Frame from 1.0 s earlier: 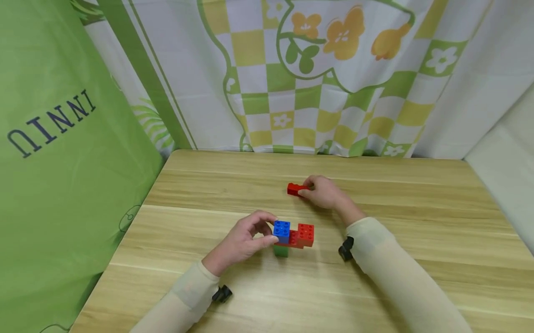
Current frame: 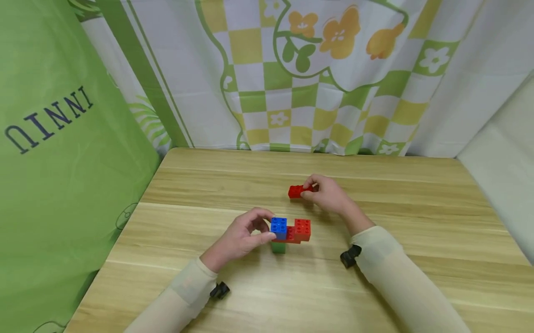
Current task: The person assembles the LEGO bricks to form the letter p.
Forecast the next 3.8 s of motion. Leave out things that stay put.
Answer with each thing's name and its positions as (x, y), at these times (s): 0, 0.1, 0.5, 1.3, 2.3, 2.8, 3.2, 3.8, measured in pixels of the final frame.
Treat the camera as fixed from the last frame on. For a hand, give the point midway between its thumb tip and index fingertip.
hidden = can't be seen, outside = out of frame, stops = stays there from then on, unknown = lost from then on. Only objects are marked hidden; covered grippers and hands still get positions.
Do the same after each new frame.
long red LEGO brick: (300, 191) (299, 191) (294, 191) (292, 199) (288, 219) (288, 222) stops
right hand: (306, 191) (306, 191) (301, 189) (300, 199) (296, 220) (297, 226) (297, 228) (298, 230)

